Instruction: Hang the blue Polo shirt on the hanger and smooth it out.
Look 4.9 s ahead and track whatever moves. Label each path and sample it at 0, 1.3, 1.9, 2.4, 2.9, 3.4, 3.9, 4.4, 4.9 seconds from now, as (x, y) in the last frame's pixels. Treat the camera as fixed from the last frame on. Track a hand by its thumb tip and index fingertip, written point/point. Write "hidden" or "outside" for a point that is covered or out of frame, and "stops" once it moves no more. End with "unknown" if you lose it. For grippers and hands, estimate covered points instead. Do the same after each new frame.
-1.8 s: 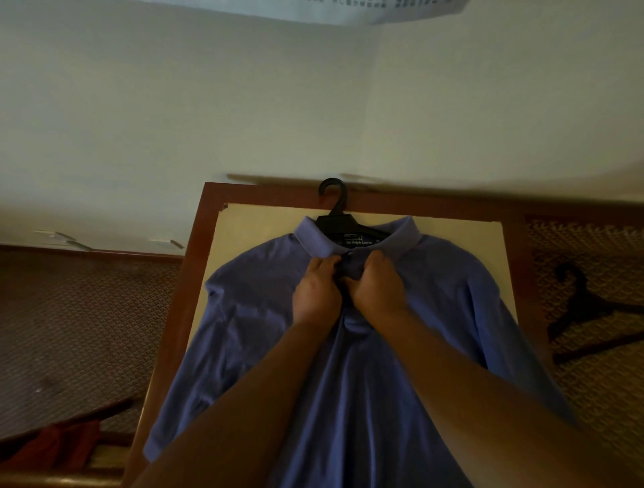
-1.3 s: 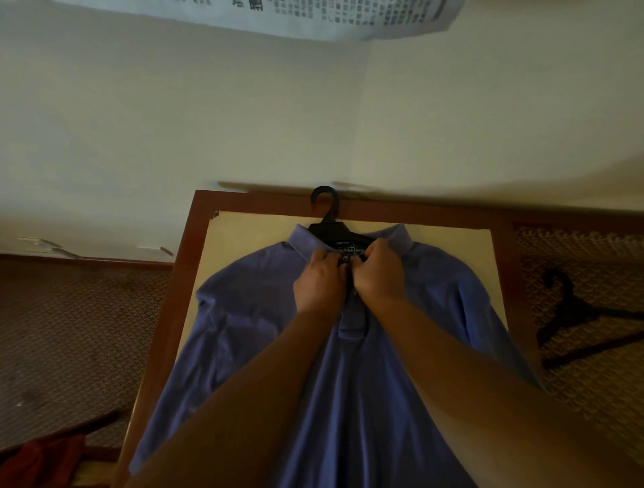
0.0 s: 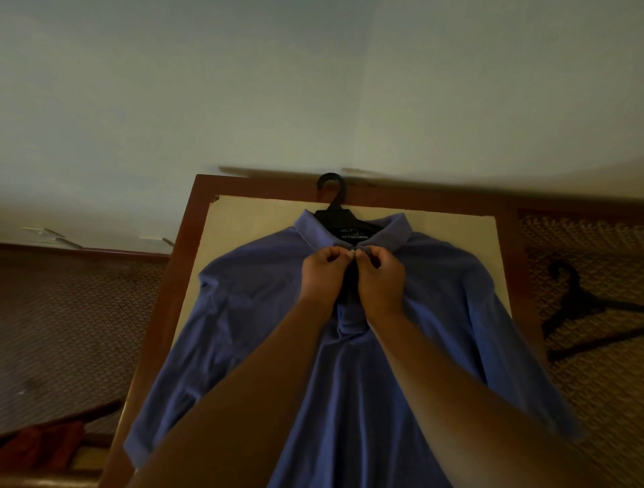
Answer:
black plastic hanger: (335, 217) (335, 217) (335, 217) (335, 217) (335, 217) (335, 217) (335, 217) (340, 218) (354, 215)
left hand: (345, 249)/(351, 256) (344, 255)/(350, 262) (338, 256)/(352, 253) (340, 248)/(343, 258) (351, 256)/(328, 240) (345, 263)/(302, 228) (342, 267)/(309, 229) (317, 248)/(299, 219) (268, 224)/(275, 225)
right hand: (362, 248)/(359, 249) (356, 258)/(352, 261) (360, 256)/(354, 261) (360, 254)/(357, 263) (372, 254)/(370, 257) (364, 218)/(359, 216) (378, 223)/(379, 227) (358, 222)/(349, 193) (362, 223)/(354, 203)

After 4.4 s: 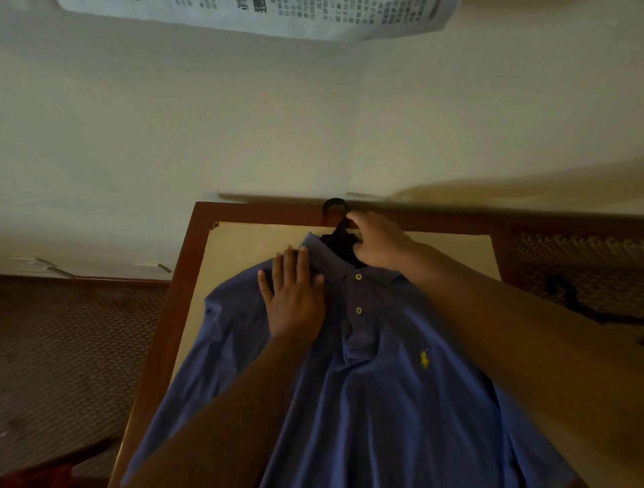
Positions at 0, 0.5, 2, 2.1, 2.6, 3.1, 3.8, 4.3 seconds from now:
blue polo shirt: (350, 382) (352, 381) (355, 400) (355, 400) (370, 405) (380, 426) (399, 461) (397, 469)
black plastic hanger: (340, 241) (353, 238) (362, 239) stops
left hand: (319, 272)/(299, 244) (269, 249)/(275, 250) (445, 317)/(426, 279) (443, 317)/(425, 279) (468, 333)/(440, 296) (475, 436)/(438, 380) outside/(472, 487) outside/(460, 484)
right hand: (357, 244)/(347, 217) (361, 245)/(352, 226) (587, 373)/(583, 364) (590, 354)/(588, 344) (510, 368)/(527, 333) (500, 456)/(504, 413) outside outside

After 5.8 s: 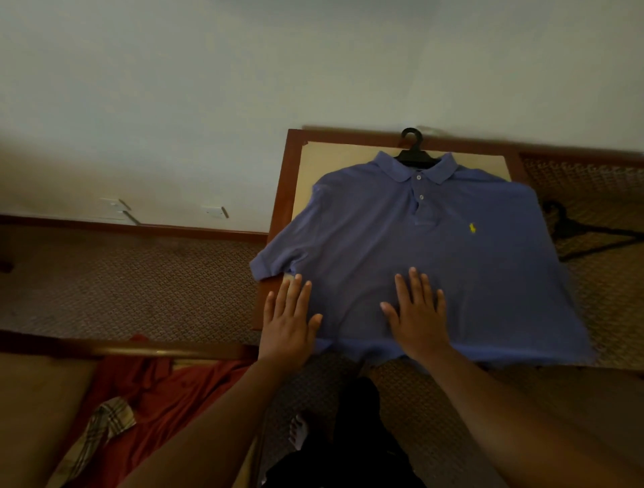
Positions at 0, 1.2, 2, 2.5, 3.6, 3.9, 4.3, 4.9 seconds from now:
blue polo shirt: (423, 264) (416, 247) (401, 239) (399, 234) (413, 247) (410, 240) (419, 242) (422, 237)
left hand: (319, 309)/(307, 282) (236, 238)/(242, 232) (249, 228)/(259, 211) (235, 208)/(247, 195) (326, 206)/(321, 183) (362, 185)/(346, 168) (405, 190)/(382, 168) (408, 189)/(386, 168)
right hand: (382, 297)/(398, 283) (319, 205)/(326, 182) (324, 204)/(334, 186) (323, 205)/(332, 185) (365, 206)/(378, 185) (400, 175)/(400, 171) (420, 161)/(418, 141) (437, 151)/(437, 135)

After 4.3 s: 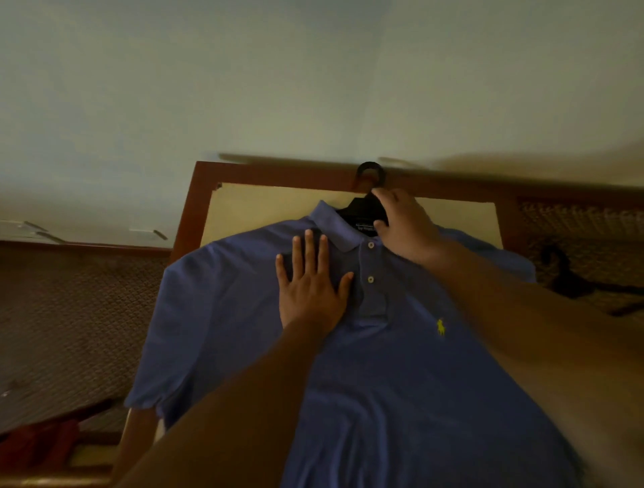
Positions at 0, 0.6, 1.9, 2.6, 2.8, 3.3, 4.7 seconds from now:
blue polo shirt: (362, 357) (367, 350) (373, 387) outside hidden hidden hidden
black plastic hanger: (366, 207) (373, 200) (394, 195) hidden hidden hidden hidden
left hand: (349, 270)/(318, 233) (352, 272)/(324, 234) (324, 217)/(314, 197) (490, 470)/(378, 378) unknown
right hand: (376, 218)/(374, 187) (400, 203)/(402, 176) (444, 231)/(448, 235) outside unknown

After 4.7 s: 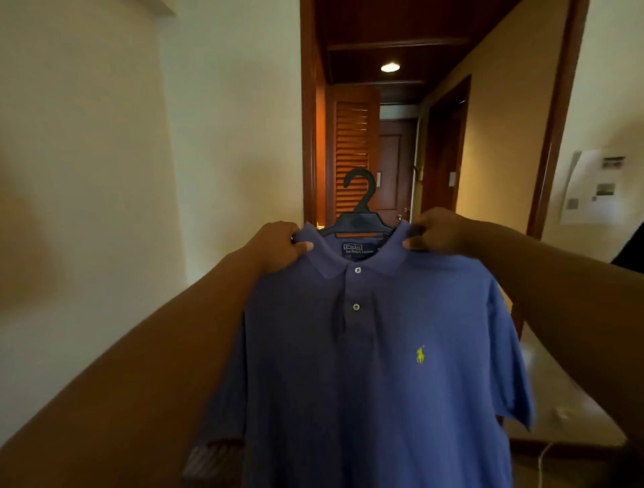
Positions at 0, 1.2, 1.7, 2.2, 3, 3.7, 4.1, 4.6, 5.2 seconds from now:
blue polo shirt: (362, 382) (407, 252) (417, 234) (418, 220) (405, 209) (375, 200) (357, 195) (341, 188) (329, 181)
black plastic hanger: (359, 222) (410, 193) (420, 188) (420, 183) (405, 179) (371, 175) (349, 172) (331, 166) (320, 163)
left hand: (310, 240)/(295, 244) (390, 200)/(386, 202) (404, 193)/(401, 192) (407, 187)/(405, 186) (396, 183)/(393, 182) (365, 179)/(362, 178) (346, 177)/(342, 176) (328, 171)/(325, 168) (313, 167)/(312, 166)
right hand: (405, 243)/(405, 244) (427, 203)/(427, 200) (433, 194)/(433, 192) (432, 189)/(431, 188) (414, 183)/(414, 183) (377, 178)/(377, 178) (354, 176)/(354, 176) (336, 171)/(336, 170) (326, 167)/(328, 166)

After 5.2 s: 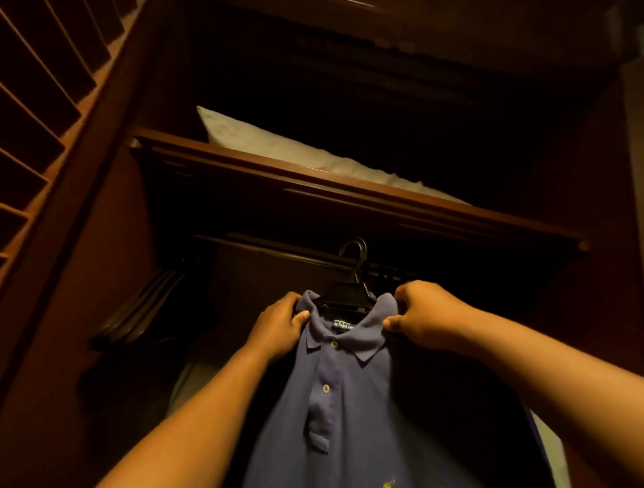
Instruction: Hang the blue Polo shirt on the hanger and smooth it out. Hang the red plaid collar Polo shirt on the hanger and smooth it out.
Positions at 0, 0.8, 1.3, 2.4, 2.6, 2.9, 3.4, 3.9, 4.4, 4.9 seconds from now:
blue polo shirt: (337, 428) (322, 359) (318, 355) (313, 363) (322, 362) (338, 387) (338, 387) (338, 387) hidden hidden
left hand: (308, 312)/(306, 307) (328, 301)/(331, 299) (327, 310)/(329, 304) (315, 313)/(314, 307) (313, 311)/(315, 310) (315, 310)/(312, 304) outside unknown
right hand: (382, 320)/(394, 318) (362, 291)/(364, 295) (356, 289)/(355, 290) (348, 296)/(355, 288) (354, 295)/(357, 295) (368, 306)/(372, 307) outside unknown

